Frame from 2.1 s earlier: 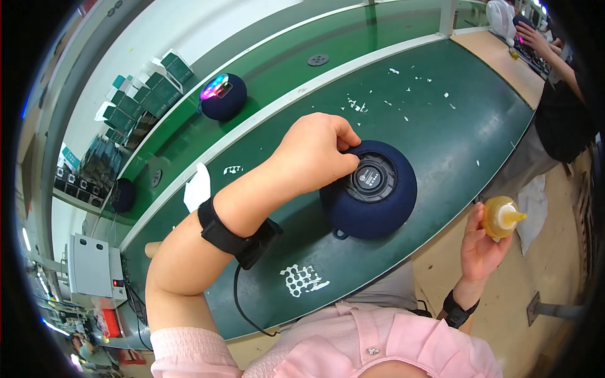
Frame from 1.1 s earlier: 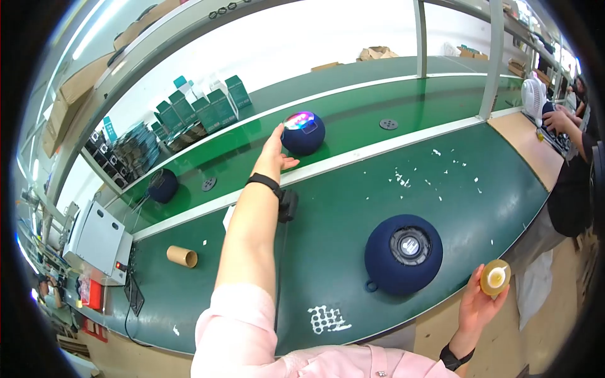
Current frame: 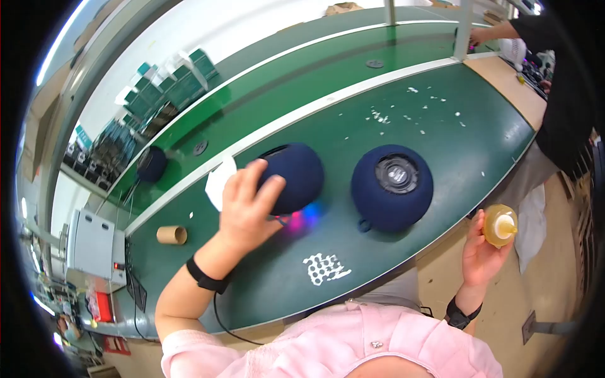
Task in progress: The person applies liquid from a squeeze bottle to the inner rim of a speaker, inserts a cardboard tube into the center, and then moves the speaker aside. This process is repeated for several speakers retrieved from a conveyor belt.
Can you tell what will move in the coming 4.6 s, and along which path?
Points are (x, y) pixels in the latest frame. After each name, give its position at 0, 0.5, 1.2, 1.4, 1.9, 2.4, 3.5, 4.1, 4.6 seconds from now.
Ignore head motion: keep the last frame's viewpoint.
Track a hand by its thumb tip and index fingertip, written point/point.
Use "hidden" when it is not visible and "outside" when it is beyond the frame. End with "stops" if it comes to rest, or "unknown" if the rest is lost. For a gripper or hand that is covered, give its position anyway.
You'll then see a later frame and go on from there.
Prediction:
yellow squeeze bottle: (500, 226) (502, 231) (491, 209) (484, 206) (477, 208) (479, 206) (479, 202) stops
round navy blue speaker: (288, 179) (289, 200) stops
round navy blue speaker: (151, 164) (151, 164) (151, 164) (154, 155) (167, 144) (165, 144) (229, 260) stops
brown cardboard tube: (171, 235) (171, 235) (171, 235) (171, 235) (171, 235) (171, 235) (171, 235) (160, 259) (178, 251)
left hand: (279, 212)/(279, 180) (245, 250)/(251, 237) (131, 168)/(133, 179) (146, 154)/(155, 158) (161, 139)/(169, 149) (155, 144)/(158, 142) (167, 240)/(164, 213) (175, 271)/(145, 237) (196, 263)/(158, 224)
right hand: (510, 234)/(491, 210) (509, 244)/(489, 212) (493, 227)/(474, 191) (492, 221)/(473, 190) (484, 220)/(467, 188) (489, 217)/(469, 189) (485, 218)/(468, 190) stops

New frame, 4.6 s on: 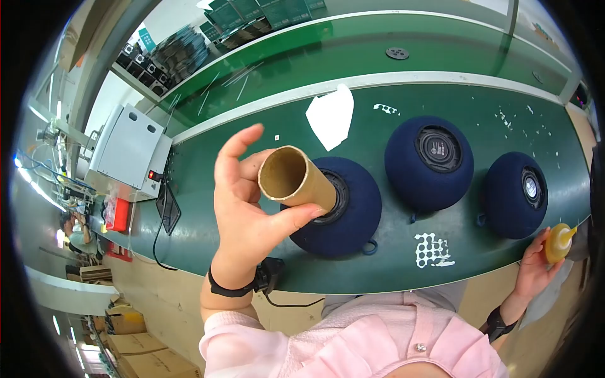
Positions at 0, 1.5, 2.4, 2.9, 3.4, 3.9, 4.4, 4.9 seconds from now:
brown cardboard tube: (297, 182) (383, 107) (443, 124) (190, 120) (400, 93) (452, 122) (441, 124) (441, 120)
left hand: (322, 210)/(268, 131) (415, 146)/(358, 37) (458, 151)/(451, 86) (177, 126)/(164, 108) (418, 120)/(400, 45) (460, 153)/(468, 91) (448, 153)/(458, 91) (456, 141)/(458, 85)

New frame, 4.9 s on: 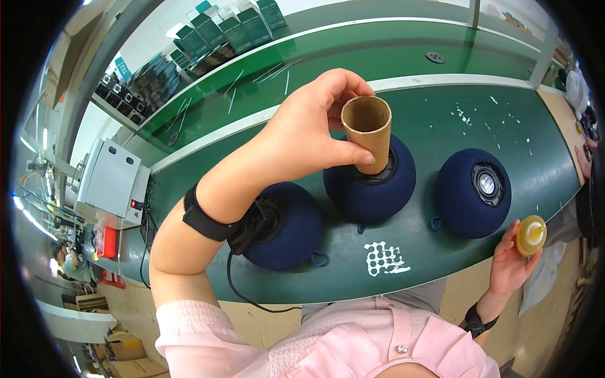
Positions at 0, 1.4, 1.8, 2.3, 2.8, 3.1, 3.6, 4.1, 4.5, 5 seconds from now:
yellow squeeze bottle: hidden (534, 248) (557, 264) (565, 290) (554, 327) (556, 327) (562, 318) (566, 270) (560, 286) (559, 289)
brown cardboard tube: (367, 133) (186, 180) (180, 187) stops
left hand: (371, 155)/(370, 98) (190, 181)/(172, 171) (164, 178)/(143, 177) (481, 362)/(493, 339) (487, 304)/(499, 291) (487, 252)/(496, 230) (407, 326)/(402, 320) (112, 293)/(116, 291) (528, 158)/(523, 122) (482, 168)/(481, 140)

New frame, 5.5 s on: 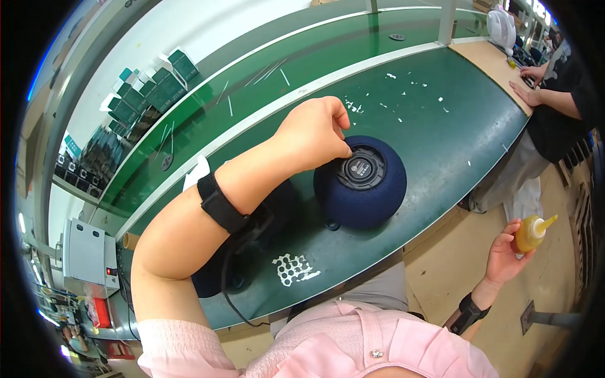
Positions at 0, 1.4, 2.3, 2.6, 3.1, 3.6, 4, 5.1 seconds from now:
yellow squeeze bottle: (529, 234) (535, 247) (534, 212) (467, 198) (496, 206) (485, 209) (455, 218) (444, 214)
round navy blue speaker: (360, 181) (364, 180) (355, 196) (354, 208) (347, 212) (340, 208) (345, 218) (345, 219)
left hand: (345, 153)/(340, 128) (356, 156)/(347, 128) (320, 155)/(334, 143) (314, 171)/(313, 146) (332, 171)/(339, 153) (314, 161)/(324, 133) (305, 181)/(305, 155) (304, 185)/(301, 160)
right hand: (531, 250)/(524, 220) (536, 264)/(532, 231) (551, 248)/(547, 203) (496, 227)/(494, 183) (518, 231)/(502, 190) (511, 232)/(491, 192) (473, 250)/(491, 202) (456, 243)/(481, 198)

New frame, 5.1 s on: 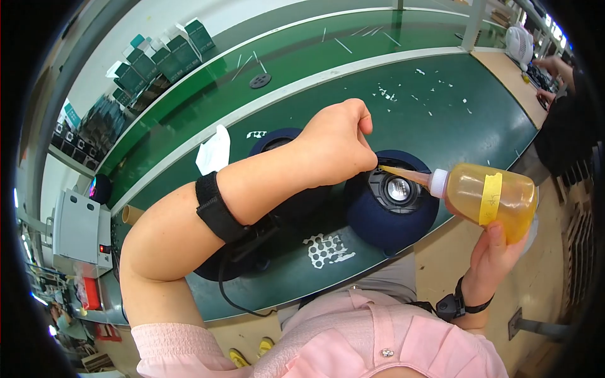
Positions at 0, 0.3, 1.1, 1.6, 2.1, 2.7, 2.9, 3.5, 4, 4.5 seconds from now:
yellow squeeze bottle: (488, 198) (491, 199) (476, 232) (470, 245) (485, 237) (482, 256) (478, 259) (467, 272) (450, 277) (467, 262)
round navy blue speaker: (391, 199) (392, 200) (392, 200) (395, 200) (395, 200) (399, 200) (398, 201) (402, 208) stops
left hand: (360, 159)/(359, 134) (360, 159)/(359, 135) (361, 158)/(359, 135) (362, 159)/(359, 136) (369, 165)/(364, 142) (407, 152)/(422, 145) (403, 160)/(423, 151) (374, 174)/(376, 151) (375, 176)/(370, 153) (373, 175)/(369, 153)
right hand: (501, 223)/(516, 188) (502, 227)/(515, 192) (463, 261)/(518, 216) (450, 264)/(510, 224) (475, 265)/(519, 229) (451, 284)/(525, 245) (458, 280)/(522, 251) (460, 294)/(514, 254) (501, 283)/(487, 252) (498, 273)/(508, 231)

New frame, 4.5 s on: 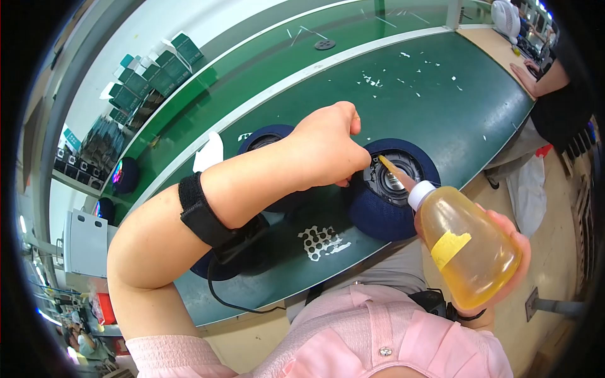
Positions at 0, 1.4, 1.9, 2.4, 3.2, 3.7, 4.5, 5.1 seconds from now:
yellow squeeze bottle: (465, 243) (477, 244) (476, 256) (460, 251) (475, 254) (486, 249) (481, 246) (466, 250)
left hand: (354, 160)/(348, 138) (386, 136)/(396, 122) (383, 138)/(390, 116) (375, 146)/(371, 124) (374, 147)/(369, 124) (381, 139)/(375, 119) (389, 138)/(395, 112) (388, 159)/(388, 136)
right hand: (499, 252)/(508, 206) (493, 264)/(528, 218) (518, 255)/(518, 227) (505, 258)/(504, 222) (512, 263)/(518, 229) (526, 258)/(522, 230) (457, 267)/(528, 231) (490, 269)/(532, 223)

